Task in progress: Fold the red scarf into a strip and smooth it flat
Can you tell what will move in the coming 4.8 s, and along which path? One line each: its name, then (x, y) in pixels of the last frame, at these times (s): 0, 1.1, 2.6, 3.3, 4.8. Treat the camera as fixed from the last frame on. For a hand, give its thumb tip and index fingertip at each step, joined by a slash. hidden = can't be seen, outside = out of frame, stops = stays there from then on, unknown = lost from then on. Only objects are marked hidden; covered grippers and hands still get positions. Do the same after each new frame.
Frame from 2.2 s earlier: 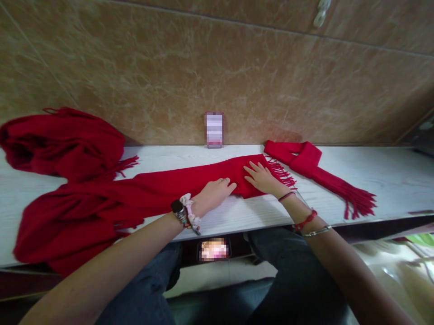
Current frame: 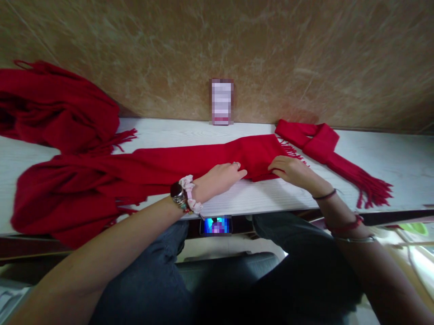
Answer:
red fringed scarf: (170, 168) (169, 167) (167, 169) (168, 167) (176, 160)
left hand: (235, 175)/(239, 176) (242, 172)/(245, 174) (253, 203)/(256, 179) (224, 181)/(231, 171) (174, 176)/(177, 175)
right hand: (273, 168)/(267, 173) (283, 165)/(276, 169) (263, 157)/(254, 149) (259, 161)/(251, 152) (229, 175)/(228, 176)

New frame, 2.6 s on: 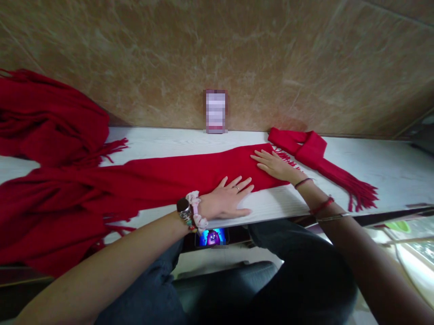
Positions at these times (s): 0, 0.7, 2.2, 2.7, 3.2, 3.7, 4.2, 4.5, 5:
red fringed scarf: (161, 181) (163, 179) (171, 171) (171, 173) (171, 170) (170, 170) (170, 169) (170, 172) (170, 175)
left hand: (251, 213)/(253, 187) (221, 190)/(228, 180) (169, 188)/(173, 186) (163, 190)/(169, 185) (169, 188)/(178, 189) (179, 189)/(188, 188) (189, 191)/(193, 188) (196, 192)/(204, 191) (217, 199)/(223, 190)
right hand: (259, 164)/(250, 157) (255, 169)/(247, 160) (226, 185)/(225, 185) (231, 182)/(227, 184) (232, 183)/(231, 185) (235, 179)/(236, 183) (237, 182)/(235, 186) (237, 185)/(236, 187) (238, 188)/(232, 190)

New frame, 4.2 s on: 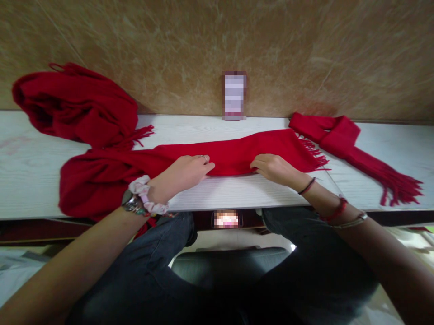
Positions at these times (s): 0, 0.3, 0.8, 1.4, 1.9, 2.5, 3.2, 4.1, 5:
red fringed scarf: (191, 152) (191, 155) (191, 157) (187, 159) (189, 158) (189, 158) (187, 160) (188, 159) (194, 161)
left hand: (208, 173)/(211, 171) (214, 174)/(222, 174) (234, 181)/(240, 174) (236, 168)/(244, 161) (234, 165)/(243, 162) (237, 163)/(241, 155) (246, 152)/(250, 142) (223, 167)/(226, 154) unknown
right hand: (254, 167)/(252, 171) (253, 169)/(252, 172) (255, 173)/(249, 175) (256, 173)/(248, 176) (257, 173)/(248, 176) (257, 173)/(248, 176) (256, 175)/(250, 178) (240, 170)/(236, 158) (224, 170)/(218, 156)

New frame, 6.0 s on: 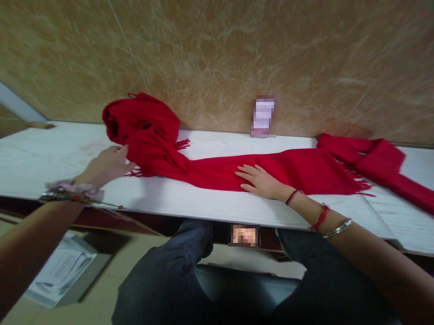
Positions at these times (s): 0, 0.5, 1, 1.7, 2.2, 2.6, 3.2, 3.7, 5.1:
red fringed scarf: (217, 173) (218, 174) (225, 172) (227, 172) (226, 172) (227, 171) (227, 171) (225, 169) (216, 170)
left hand: (142, 163)/(133, 148) (190, 183)/(202, 176) (207, 182)/(217, 174) (216, 183)/(220, 184) (214, 181)/(218, 181) (218, 185)/(223, 186) (219, 186)/(228, 185) (234, 187)/(235, 182) (232, 188)/(235, 178)
right hand: (242, 186)/(235, 174) (243, 192)/(234, 186) (242, 191)/(238, 187) (252, 189)/(244, 189) (257, 189)/(247, 186) (258, 188)/(254, 189) (257, 190)/(252, 192) (250, 178)/(244, 177) (227, 157)/(225, 155)

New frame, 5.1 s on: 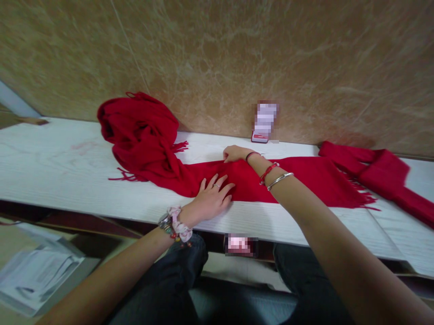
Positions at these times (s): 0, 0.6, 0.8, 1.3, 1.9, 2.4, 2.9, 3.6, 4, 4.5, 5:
left hand: (230, 196)/(233, 185) (231, 188)/(231, 174) (241, 182)/(238, 168) (246, 175)/(242, 162) (247, 177)/(244, 165) (247, 177)/(244, 165) (245, 176)/(243, 165) (245, 174)/(247, 165) (248, 188)/(248, 173) (244, 169)/(243, 160) (244, 169)/(242, 160)
right hand: (226, 162)/(224, 160) (236, 154)/(232, 150) (250, 164)/(244, 162) (257, 171)/(256, 160) (269, 167)/(270, 159) (271, 178)/(270, 167) (269, 182)/(269, 169) (265, 188)/(264, 172) (266, 187)/(265, 170) (249, 170)/(249, 160) (294, 166)/(289, 158)

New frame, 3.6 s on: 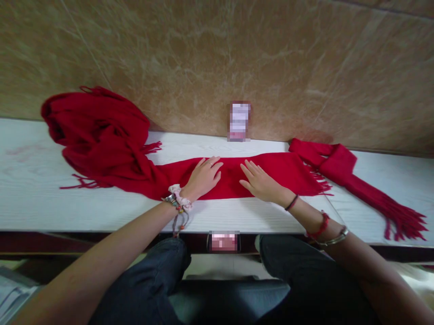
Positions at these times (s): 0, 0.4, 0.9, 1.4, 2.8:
left hand: (221, 173)/(223, 164) (224, 186)/(225, 171) (221, 168)/(220, 159) (221, 168)/(220, 160) (221, 194)/(222, 180)
right hand: (240, 185)/(239, 170) (241, 184)/(240, 167) (226, 169)/(226, 159) (267, 162)/(264, 155) (234, 189)/(230, 173)

